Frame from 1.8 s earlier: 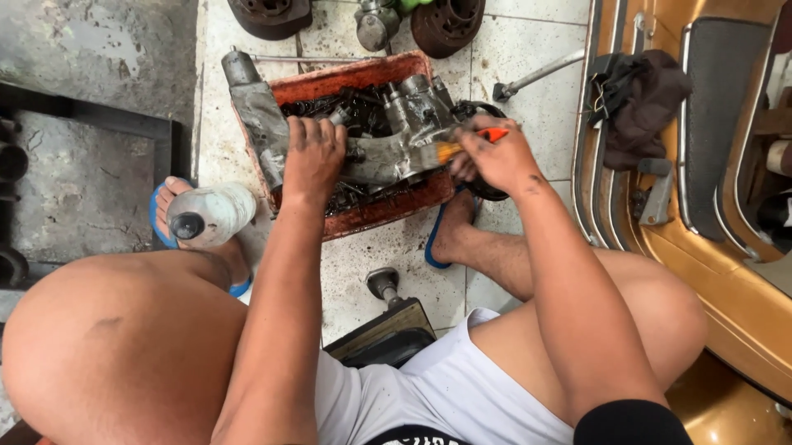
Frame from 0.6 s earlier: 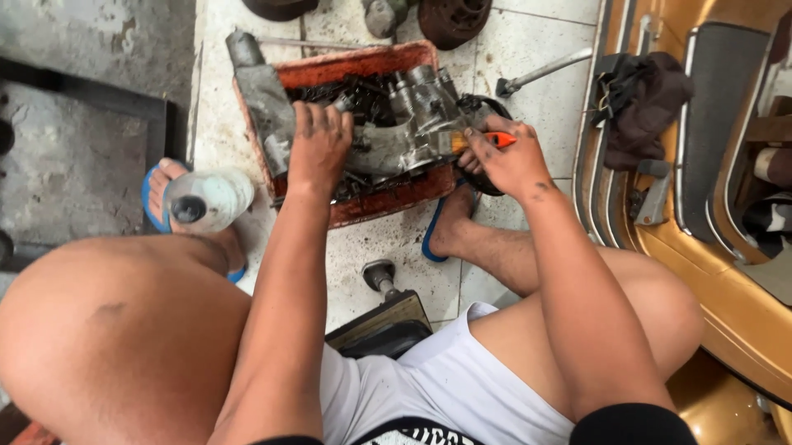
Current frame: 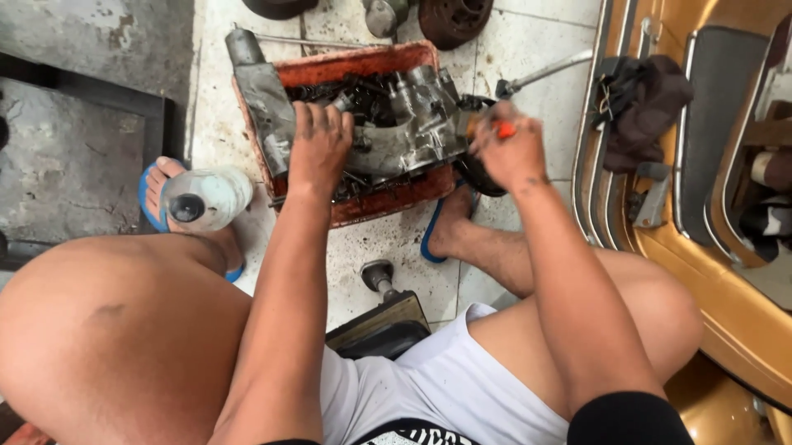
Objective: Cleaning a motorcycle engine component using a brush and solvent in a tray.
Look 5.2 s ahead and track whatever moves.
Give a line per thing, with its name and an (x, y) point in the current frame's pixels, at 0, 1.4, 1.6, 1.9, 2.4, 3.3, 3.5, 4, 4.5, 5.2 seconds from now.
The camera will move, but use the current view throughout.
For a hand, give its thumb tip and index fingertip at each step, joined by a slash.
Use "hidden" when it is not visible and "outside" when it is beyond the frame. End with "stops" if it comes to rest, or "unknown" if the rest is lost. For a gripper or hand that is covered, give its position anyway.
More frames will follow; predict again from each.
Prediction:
orange-handled paintbrush: (488, 126) (438, 116) (446, 112) (431, 100) (453, 82) (478, 104) (483, 103) (516, 120) (509, 154) (495, 157)
right hand: (472, 118)/(469, 134) (430, 127)/(437, 129) (442, 114)/(446, 103) (423, 102)/(429, 80) (445, 80)/(448, 73) (472, 93)/(478, 96) (478, 93)/(478, 99) (511, 111)/(509, 119) (499, 154)/(496, 151) (480, 157)/(475, 157)

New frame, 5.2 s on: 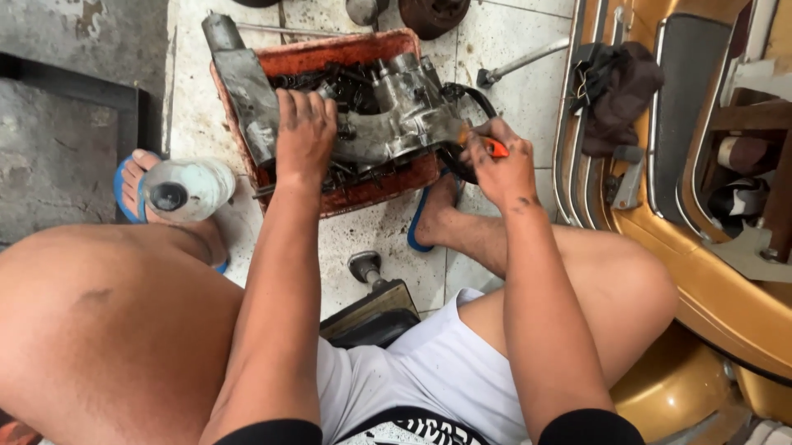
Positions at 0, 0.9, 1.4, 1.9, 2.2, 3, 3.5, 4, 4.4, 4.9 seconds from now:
orange-handled paintbrush: (480, 142) (486, 125) (465, 115) (378, 213) hidden hidden (320, 219) hidden hidden hidden
clear plastic solvent bottle: (192, 190) (192, 190) (192, 190) (192, 190) (192, 190) (185, 184) (247, 215) (320, 250) (465, 199) (500, 68)
grey metal engine casing: (355, 136) (358, 136) (355, 135) (354, 135) (349, 130) (356, 138) (356, 131) (356, 127) (357, 120) (356, 117)
left hand: (313, 129)/(314, 112) (318, 124)/(315, 114) (317, 125)/(317, 116) (313, 127)/(317, 117) (317, 120)/(316, 112) (329, 128)/(328, 121) (327, 120)/(327, 124) (323, 127)/(340, 108) (328, 118)/(339, 103) (336, 148)/(344, 98)
right hand: (466, 142)/(461, 142) (475, 120)/(476, 119) (456, 107)/(452, 114) (371, 225)/(364, 213) (289, 234)/(295, 217) (274, 256)/(278, 221) (257, 269)/(276, 222) (296, 280)/(337, 223) (449, 234)/(468, 193) (491, 123)/(497, 27)

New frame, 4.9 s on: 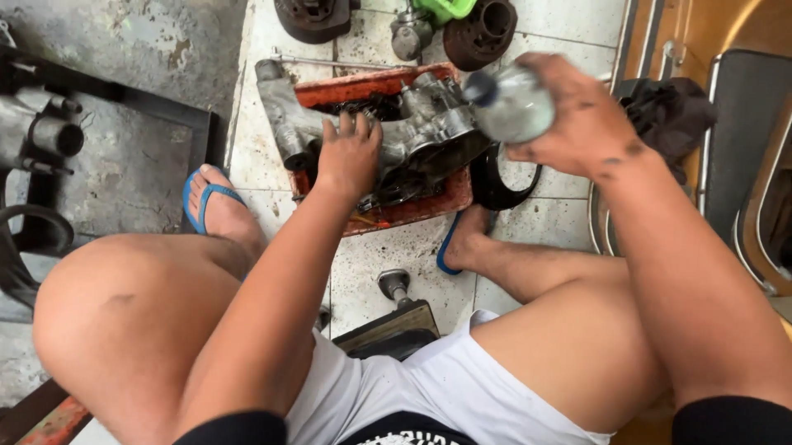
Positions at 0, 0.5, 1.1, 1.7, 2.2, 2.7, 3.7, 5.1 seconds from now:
clear plastic solvent bottle: (514, 104) (593, 87) (539, 41) (484, 55) (431, 52) (419, 55) (588, 33) (664, 38)
grey metal engine casing: (386, 141) (363, 132) (354, 131) (340, 133) (331, 136) (334, 143) (357, 138) (359, 134)
left hand: (366, 168)/(376, 123) (388, 198)/(404, 155) (399, 201)/(397, 156) (360, 220)/(354, 175) (370, 216)/(362, 176) (368, 216)/(357, 175) (365, 237)/(357, 190) (359, 225)/(354, 179)
right hand: (508, 154)/(518, 63) (505, 130)/(485, 96) (438, 109)/(403, 87) (385, 104)/(364, 75) (337, 92)/(304, 52) (342, 120)/(314, 84) (469, 102)/(448, 68) (549, 65)/(542, 53)

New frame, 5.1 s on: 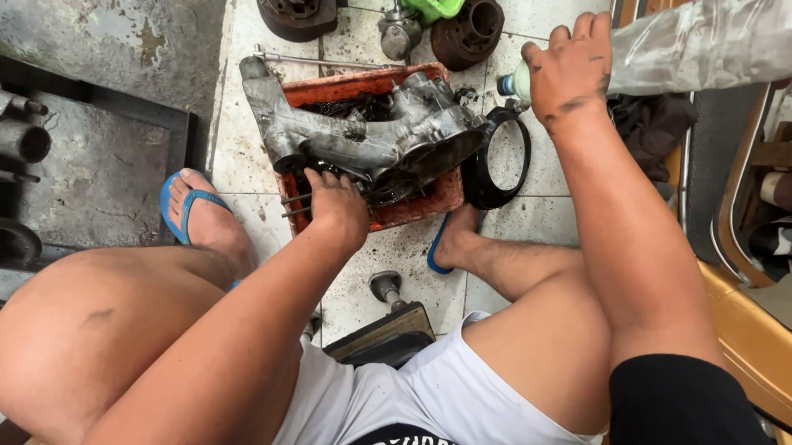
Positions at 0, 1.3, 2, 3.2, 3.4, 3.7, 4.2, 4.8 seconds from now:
clear plastic solvent bottle: (662, 52) (572, 132) (569, 227) (580, 200) (581, 187) (532, 219) (495, 174) (398, 180)
grey metal engine casing: (359, 141) (355, 145) (356, 148) (354, 145) (351, 144) (359, 151) (340, 155) (328, 166)
left hand: (361, 234)/(354, 186) (357, 267)/(362, 215) (348, 242)/(354, 216) (374, 246)/(358, 210) (369, 246)/(350, 202) (348, 235)/(327, 169) (304, 161)/(293, 133) (275, 146)/(284, 131)
right hand: (547, 74)/(539, 61) (455, 156)/(436, 121) (496, 177)/(515, 147) (497, 170)/(499, 140) (490, 182)/(484, 147) (440, 216)/(432, 180) (385, 175)/(376, 127) (364, 189)/(382, 107)

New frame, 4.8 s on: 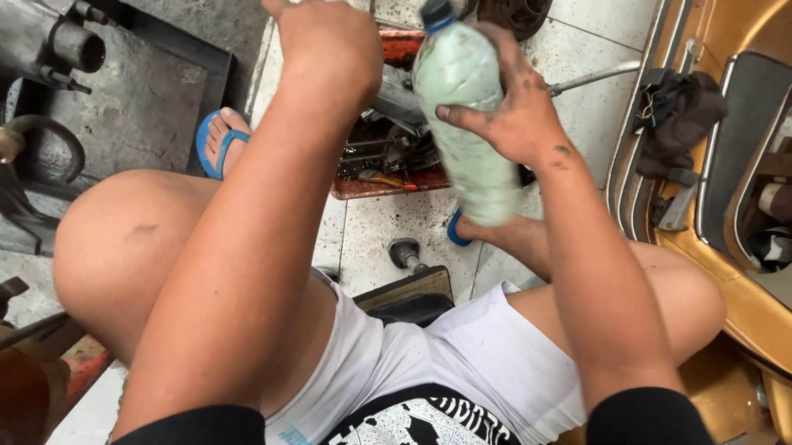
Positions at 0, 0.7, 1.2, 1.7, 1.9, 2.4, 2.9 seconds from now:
orange-handled paintbrush: (386, 180) (386, 180) (386, 180) (386, 180) (383, 180) (375, 178) (363, 164)
clear plastic solvent bottle: (468, 117) (284, 177) (328, 172) (269, 55) stops
grey metal engine casing: (395, 99) (423, 90) (425, 94) (422, 87) (430, 78) (424, 98) (421, 98)
left hand: (350, 69)/(356, 58) (269, 63)/(268, 55) (290, 29)/(298, 24) (387, 72)/(376, 69) (415, 133)/(401, 120) (436, 191)/(439, 164) (432, 199)/(437, 181)
right hand: (441, 117)/(474, 34) (260, 90)/(279, 48) (327, 227)/(333, 208) (404, 232)/(412, 240) (420, 211)/(420, 226) (386, 201)/(390, 190) (388, 184)/(392, 178)

